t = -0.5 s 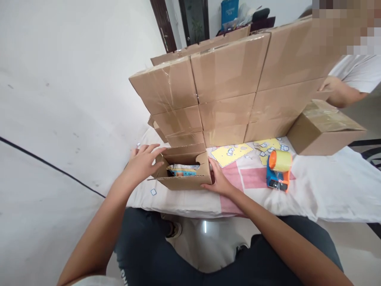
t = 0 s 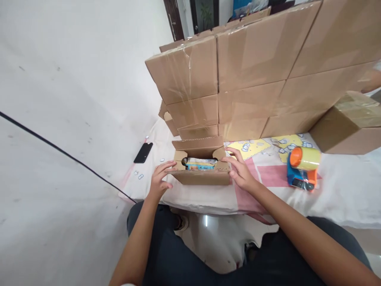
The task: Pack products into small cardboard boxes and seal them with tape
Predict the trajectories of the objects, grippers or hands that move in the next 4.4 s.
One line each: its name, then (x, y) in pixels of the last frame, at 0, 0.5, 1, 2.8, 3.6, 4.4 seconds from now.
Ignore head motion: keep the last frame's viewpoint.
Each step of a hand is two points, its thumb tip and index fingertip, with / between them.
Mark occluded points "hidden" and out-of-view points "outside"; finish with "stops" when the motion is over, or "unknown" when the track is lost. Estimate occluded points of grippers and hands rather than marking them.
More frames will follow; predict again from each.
orange and blue tape dispenser: (303, 168) (303, 168) (297, 167) (289, 150) (295, 173) (331, 204)
left hand: (176, 184)/(176, 169) (178, 162)/(184, 149) (186, 171)/(192, 164) (221, 243)/(218, 253) (226, 235)/(223, 240) (290, 231)/(282, 244)
right hand: (227, 172)/(218, 162) (219, 157)/(215, 154) (303, 150)/(308, 148) (332, 127)/(312, 133) (363, 157)/(313, 158) (341, 198)/(318, 172)

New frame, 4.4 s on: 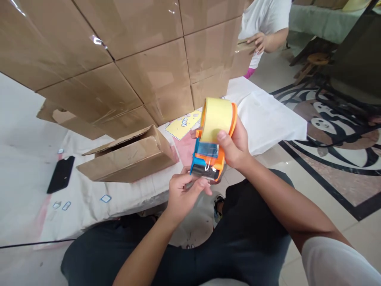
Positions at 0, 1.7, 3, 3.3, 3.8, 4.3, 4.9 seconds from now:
orange and blue tape dispenser: (214, 139) (209, 124) stops
strip of clear tape: hidden (114, 186) (119, 182) (122, 167) (131, 165) (124, 168) (121, 173)
left hand: (208, 177)/(211, 190) (104, 170)/(103, 162) (78, 160)/(76, 147) (90, 131)/(87, 120) (121, 132)/(123, 127) (100, 129)/(101, 123) (86, 132)/(86, 121)
right hand: (220, 130)/(212, 116) (216, 116)/(216, 116) (141, 208)/(147, 211) (137, 202)/(146, 199) (140, 202)/(146, 195) (138, 210)/(139, 203) (142, 212)/(139, 205)

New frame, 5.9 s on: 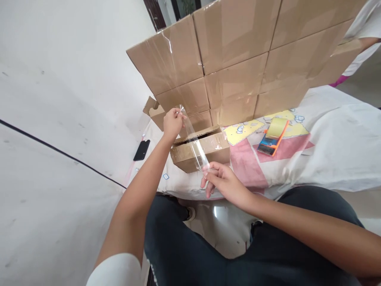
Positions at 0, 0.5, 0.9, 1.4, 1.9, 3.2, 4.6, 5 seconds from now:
small cardboard box: (200, 150) (201, 150) (201, 150) (202, 151) (202, 152) (204, 146) (345, 85) (345, 85)
orange and blue tape dispenser: (273, 137) (273, 137) (273, 137) (273, 137) (273, 137) (273, 137) (273, 137) (229, 136)
strip of clear tape: (195, 143) (201, 157) (200, 157) (201, 156) (202, 155) hidden hidden hidden
left hand: (181, 114)/(182, 112) (192, 134)/(193, 134) (194, 140)/(198, 137) unknown
right hand: (202, 171)/(205, 173) (204, 175)/(207, 177) (202, 174)/(205, 177) (203, 177)/(202, 182) (205, 173)/(209, 180) (217, 157)/(224, 128) (304, 120)/(310, 126) (212, 129)/(220, 121)

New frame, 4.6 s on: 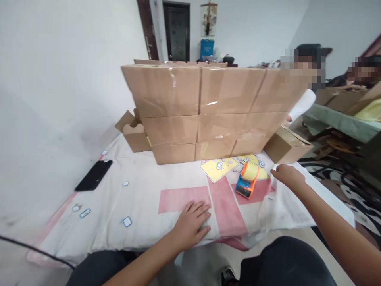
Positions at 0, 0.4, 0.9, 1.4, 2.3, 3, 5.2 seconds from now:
orange and blue tape dispenser: (247, 180) (213, 174) (228, 171) (249, 183) (254, 185) stops
small cardboard box: (135, 132) (135, 132) (135, 132) (135, 132) (135, 132) (130, 131) (187, 207)
left hand: (208, 227)/(211, 217) (186, 203)/(185, 203) (175, 201)/(175, 204) (196, 215)/(194, 218) (181, 207)/(177, 216) (163, 206)/(162, 209) unknown
right hand: (267, 167)/(270, 172) (195, 162)/(203, 154) (222, 162)/(225, 157) (244, 172)/(245, 166) (140, 144)/(142, 141) (130, 131)/(130, 129) (223, 187)/(221, 193)

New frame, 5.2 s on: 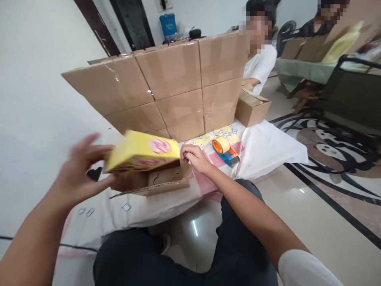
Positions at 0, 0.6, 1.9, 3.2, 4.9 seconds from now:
orange and blue tape dispenser: (226, 150) (226, 150) (226, 150) (225, 166) (229, 179)
small cardboard box: (158, 177) (156, 170) (173, 162) (169, 163) (169, 163)
right hand: (186, 155)/(185, 160) (189, 158)/(190, 164) (189, 148)/(186, 133) (232, 160)/(235, 174) (227, 150)/(225, 162)

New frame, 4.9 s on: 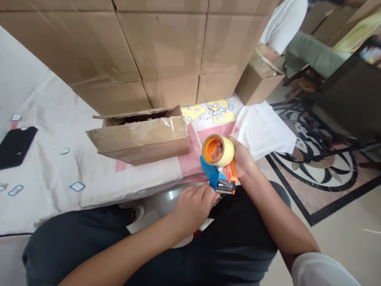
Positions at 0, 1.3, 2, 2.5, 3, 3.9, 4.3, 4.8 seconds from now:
orange and blue tape dispenser: (219, 163) (221, 153) (182, 186) (185, 184) (223, 133) (208, 147) stops
small cardboard box: (142, 137) (142, 137) (142, 137) (142, 137) (142, 137) (140, 149) (113, 160) (113, 160)
strip of clear tape: hidden hidden hidden hidden (153, 157) (115, 174) (80, 216) (111, 214)
left hand: (215, 194)/(210, 200) (179, 176)/(178, 168) (164, 168)/(150, 142) (168, 169)/(152, 144) (151, 164)/(152, 153) (107, 170)/(115, 168) (58, 218)/(79, 205) (111, 211)/(123, 204)
right hand: (226, 127)/(219, 143) (235, 122)/(232, 135) (190, 153)/(188, 168) (191, 154)/(188, 169) (235, 109)/(231, 119) (161, 160)/(171, 114) (136, 174)/(135, 155) (94, 217)/(122, 205)

